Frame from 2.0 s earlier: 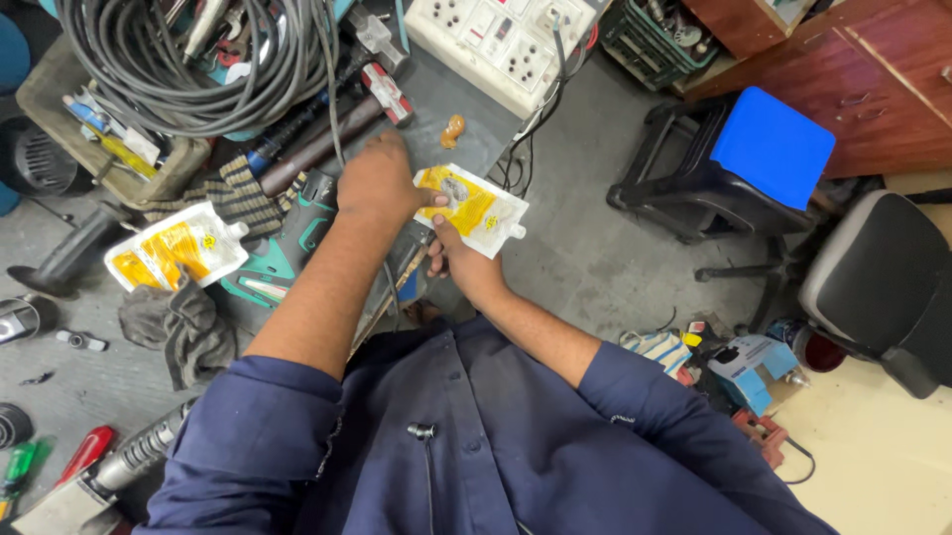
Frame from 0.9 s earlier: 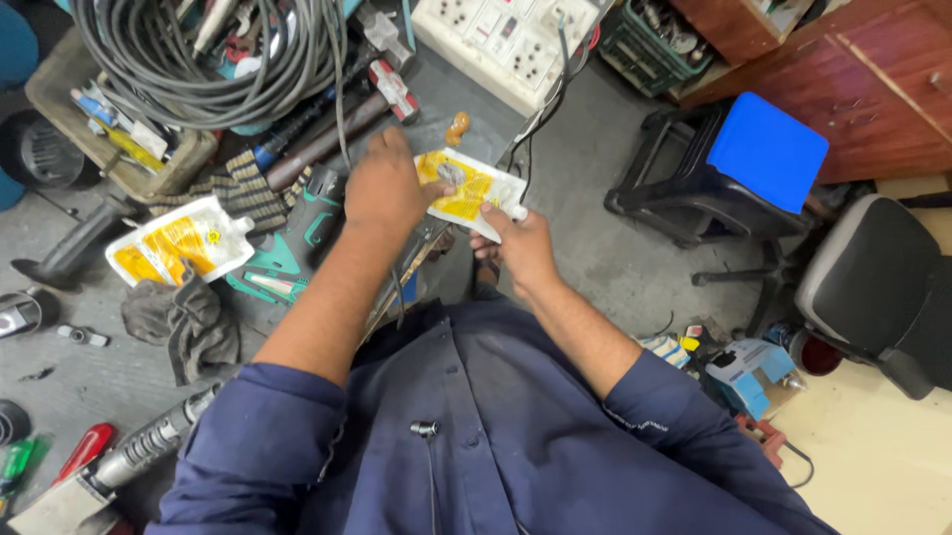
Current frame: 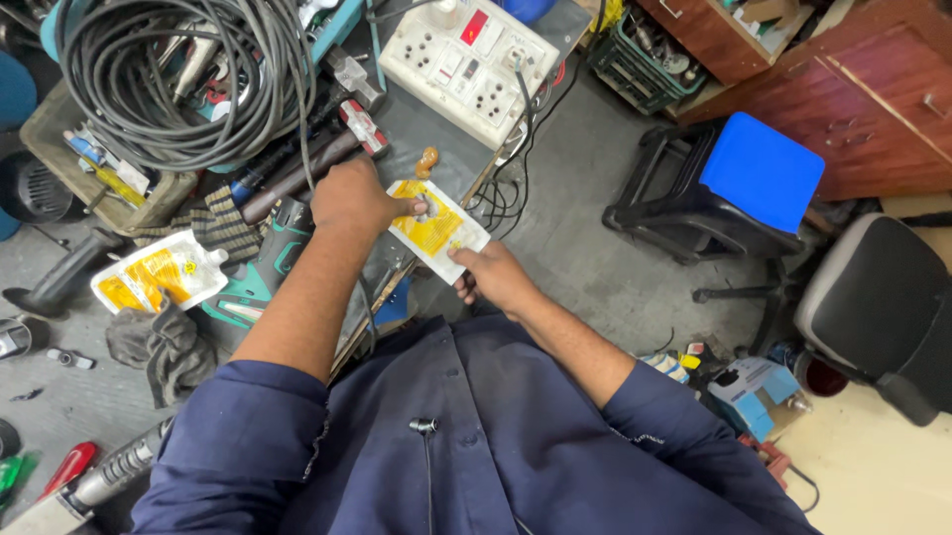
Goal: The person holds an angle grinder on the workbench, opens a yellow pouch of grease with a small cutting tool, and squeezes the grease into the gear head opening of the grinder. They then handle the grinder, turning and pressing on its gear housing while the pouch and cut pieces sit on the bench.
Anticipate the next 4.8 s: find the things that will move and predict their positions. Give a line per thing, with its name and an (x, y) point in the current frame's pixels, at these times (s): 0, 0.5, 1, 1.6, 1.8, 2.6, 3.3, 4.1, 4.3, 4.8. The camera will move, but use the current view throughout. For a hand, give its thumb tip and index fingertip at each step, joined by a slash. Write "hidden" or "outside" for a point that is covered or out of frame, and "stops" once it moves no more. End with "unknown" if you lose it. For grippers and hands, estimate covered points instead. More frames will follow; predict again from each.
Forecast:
yellow and white grease pouch: (436, 229) (432, 224) (434, 224) (438, 220) (432, 224) (407, 214) (414, 222) (424, 228) stops
left hand: (428, 214)/(368, 180) (424, 201)/(363, 162) (428, 197)/(363, 171) (438, 192)/(364, 162) (455, 224)/(347, 162) (431, 224)/(337, 168) (426, 210)/(329, 162) (420, 197)/(333, 156) (419, 195)/(333, 157) (412, 186)/(335, 161)
right hand: (448, 248)/(445, 265) (450, 250)/(456, 269) (450, 248)/(459, 272) (455, 232)/(457, 262) (443, 244)/(453, 272) (427, 246)/(430, 271) (432, 237)/(444, 266) (447, 242)/(446, 265) (449, 245)/(450, 269) (455, 247)/(458, 273)

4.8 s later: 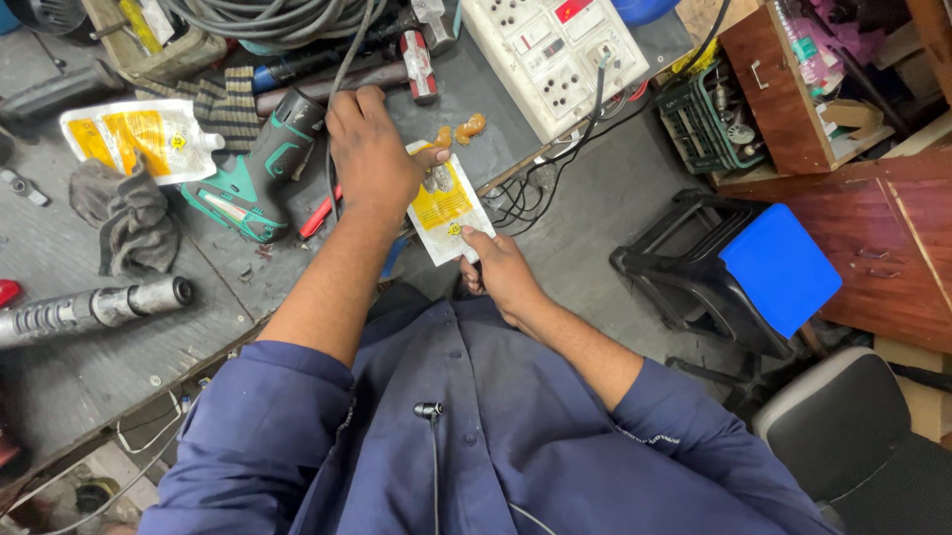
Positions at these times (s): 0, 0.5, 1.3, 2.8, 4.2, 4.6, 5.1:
yellow and white grease pouch: (445, 204) (465, 219) (519, 224) (433, 205) (408, 190) (407, 179) (403, 178)
red utility knife: (320, 215) (320, 215) hidden hidden (425, 223) (434, 220) (421, 205)
left hand: (446, 150)/(377, 92) (450, 164)/(375, 90) (403, 165)/(380, 109) (365, 185)/(387, 141) (406, 231)/(407, 220) (411, 233)/(404, 232) (394, 209)/(396, 204)
right hand: (466, 228)/(459, 256) (498, 238)/(489, 268) (551, 245)/(538, 270) (452, 231)/(453, 260) (437, 219)/(416, 244) (427, 222)/(413, 240) (418, 213)/(408, 226)

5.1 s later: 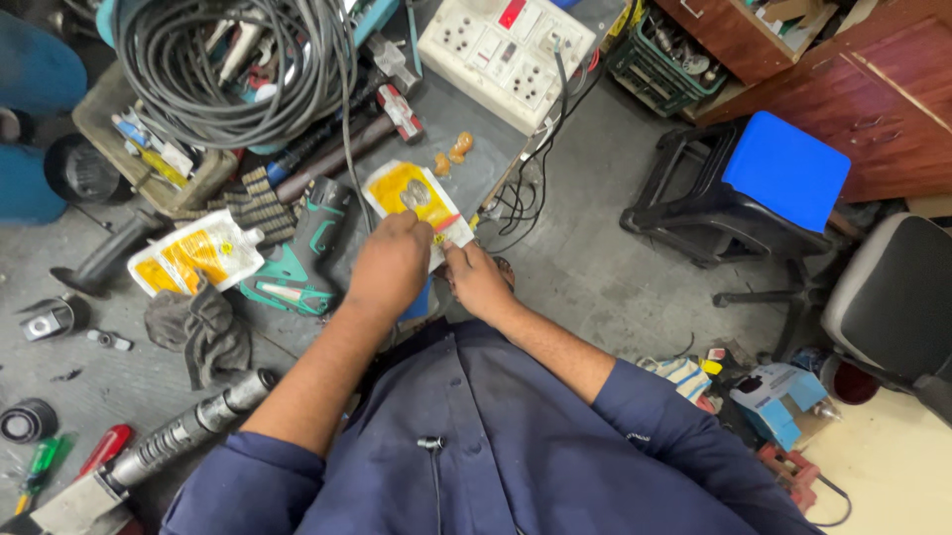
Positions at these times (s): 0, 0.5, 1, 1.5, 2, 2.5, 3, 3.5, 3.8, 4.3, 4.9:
yellow and white grease pouch: (418, 210) (424, 214) (421, 219) (431, 232) (433, 234) (436, 236) (444, 243) (449, 242) (451, 244) (451, 240) (454, 234)
red utility knife: (443, 226) (433, 200) (435, 212) (434, 219) (443, 223) (431, 205) (430, 209) (440, 221) (439, 217) (435, 210) (438, 208)
left hand: (420, 239)/(421, 234) (416, 231)/(419, 221) (424, 244)/(427, 231) (416, 241)/(414, 239) (424, 253)/(426, 240) (412, 231)/(415, 218) (409, 233)/(411, 221) (415, 239)/(418, 227) (414, 230)/(418, 220) (409, 226)/(412, 215) (410, 223)/(416, 213)
right hand: (442, 235)/(437, 250) (444, 235)/(440, 256) (446, 241)/(446, 261) (460, 255)/(457, 283) (450, 250)/(441, 263) (452, 251)/(437, 259) (455, 256)/(442, 268) (460, 253)/(448, 263) (460, 259)/(453, 270) (451, 282)/(448, 266) (447, 255)/(432, 274)

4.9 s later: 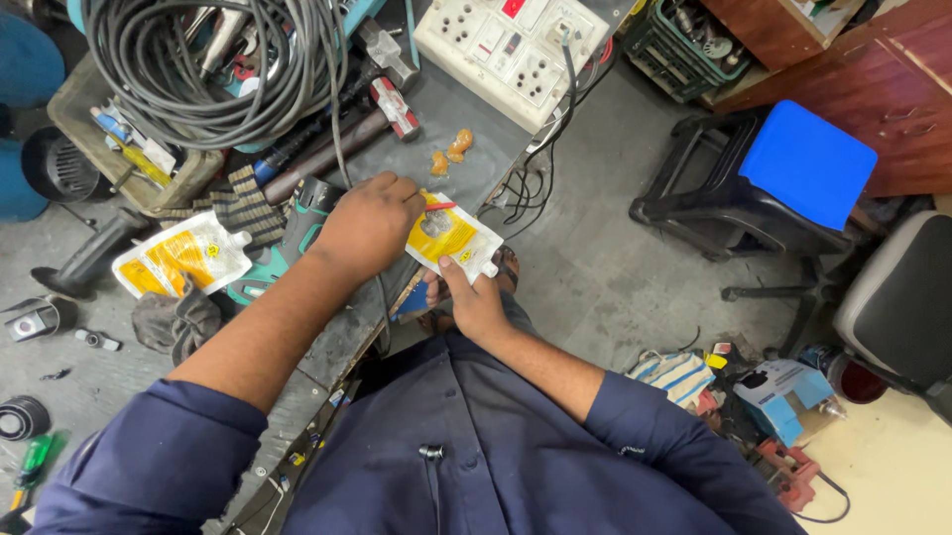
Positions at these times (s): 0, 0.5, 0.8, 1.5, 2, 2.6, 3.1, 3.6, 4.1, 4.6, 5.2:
yellow and white grease pouch: (451, 238) (448, 237) (454, 240) (531, 237) (480, 186) (208, 230) (208, 230) (208, 230) (264, 208) (250, 303) (357, 249)
red utility knife: (436, 207) (437, 191) (443, 188) (436, 263) (374, 324) (257, 348) (306, 286) (266, 348) (255, 319) stops
grey rag: (176, 322) (176, 322) (176, 322) (176, 322) (176, 322) (176, 322) (205, 322) (270, 346) (101, 378) stops
left hand: (406, 222)/(413, 212) (409, 206)/(419, 197) (414, 204)/(424, 194) (412, 266)/(417, 256) (374, 327)/(374, 318) (265, 353)/(248, 338) (208, 353)/(194, 341) (238, 348)/(216, 347) (257, 350)/(234, 329) (333, 310)/(341, 294) (385, 277)/(387, 270)
right hand: (444, 256)/(429, 274) (444, 257)/(437, 278) (458, 268)/(455, 289) (540, 265)/(531, 291) (486, 230)/(484, 221) (280, 352)/(277, 335) (337, 311)/(332, 292) (312, 363)/(309, 351) (333, 224)/(360, 219) (346, 312)/(344, 298) (413, 264)/(404, 259)

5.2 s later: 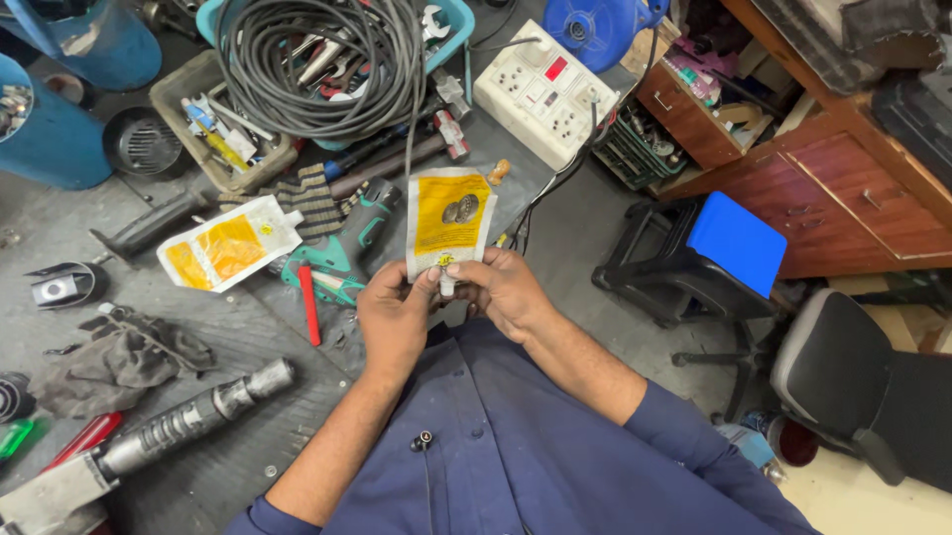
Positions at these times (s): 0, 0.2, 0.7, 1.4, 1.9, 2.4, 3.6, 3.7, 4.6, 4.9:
yellow and white grease pouch: (449, 223) (462, 195) (505, 191) (441, 225) (431, 236) (428, 280) (380, 333) (381, 333) (193, 261) (193, 261)
left hand: (436, 271)/(435, 267) (457, 245)/(456, 240) (491, 247)/(495, 262) (460, 291)/(463, 307) (434, 304)/(439, 301) (429, 354)/(437, 347) (405, 373)/(413, 358) (407, 370)/(414, 360) (352, 285)/(349, 268) (479, 268)/(473, 241)
right hand: (456, 266)/(446, 262) (475, 241)/(464, 237) (499, 226)/(484, 217) (490, 190)/(459, 198) (431, 218)/(423, 216) (442, 233)/(436, 222) (408, 319)/(401, 311) (409, 317)/(403, 308) (526, 244)/(528, 208) (525, 212)/(521, 172)

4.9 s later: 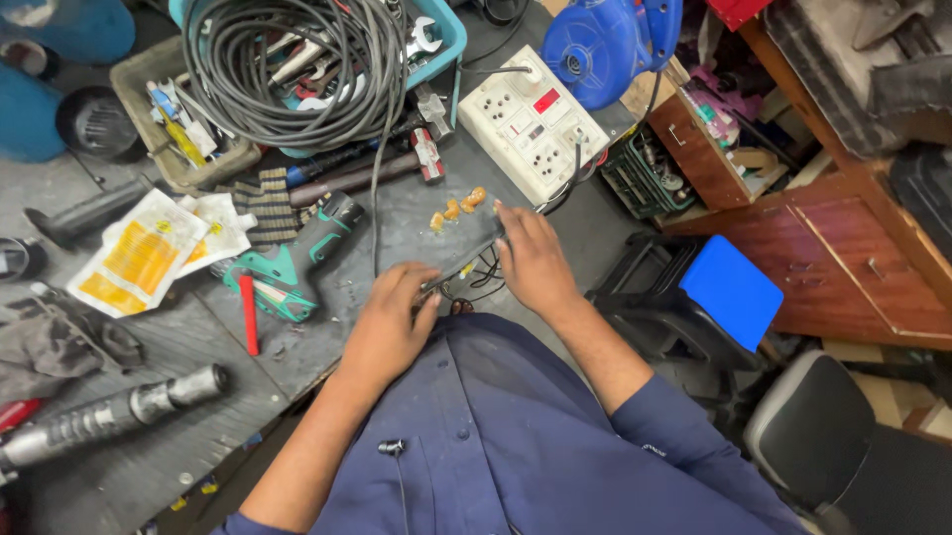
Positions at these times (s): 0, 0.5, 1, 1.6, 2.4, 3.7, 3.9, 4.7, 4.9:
red and silver power tool: (67, 429) (67, 429) (67, 429) (67, 429) (67, 429) (67, 429) (67, 429) outside outside
amber lump of grease: (458, 208) (458, 208) (455, 207) (451, 209) (449, 216) (280, 313) (123, 414) outside outside
left hand: (435, 301)/(432, 272) (433, 272)/(426, 238) (427, 280)/(429, 250) (432, 266)/(411, 226) (410, 279)/(396, 232) (181, 418)/(125, 410) outside outside outside
right hand: (498, 245)/(499, 204) (484, 240)/(492, 182) (477, 252)/(469, 197) (462, 263)/(462, 199) (476, 243)/(442, 216) (430, 254)/(318, 265) (318, 314)/(203, 335) (22, 511)/outside outside

